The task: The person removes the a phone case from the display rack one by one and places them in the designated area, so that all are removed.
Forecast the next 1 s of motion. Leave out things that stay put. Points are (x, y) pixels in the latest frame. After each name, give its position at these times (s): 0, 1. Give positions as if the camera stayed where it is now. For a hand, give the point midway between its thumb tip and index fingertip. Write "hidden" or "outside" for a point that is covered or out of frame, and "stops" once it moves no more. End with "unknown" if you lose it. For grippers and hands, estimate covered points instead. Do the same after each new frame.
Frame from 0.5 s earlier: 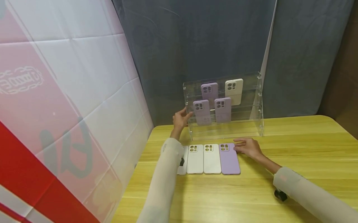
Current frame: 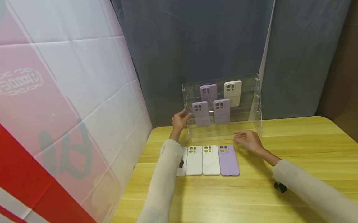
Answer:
right hand: (225, 136) (221, 106)

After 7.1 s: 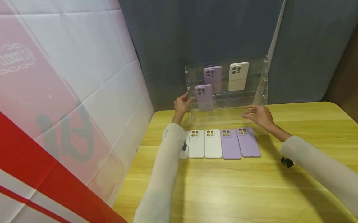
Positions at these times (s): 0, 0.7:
right hand: (235, 112) (217, 95)

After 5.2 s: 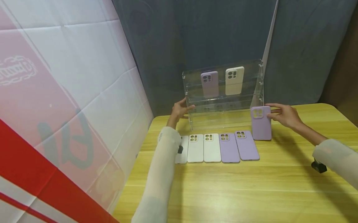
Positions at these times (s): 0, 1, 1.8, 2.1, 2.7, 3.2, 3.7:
purple phone case: (261, 123) (264, 137) (265, 142) stops
right hand: (258, 110) (258, 122) (259, 130) (259, 131) (257, 121) (249, 104) (239, 88)

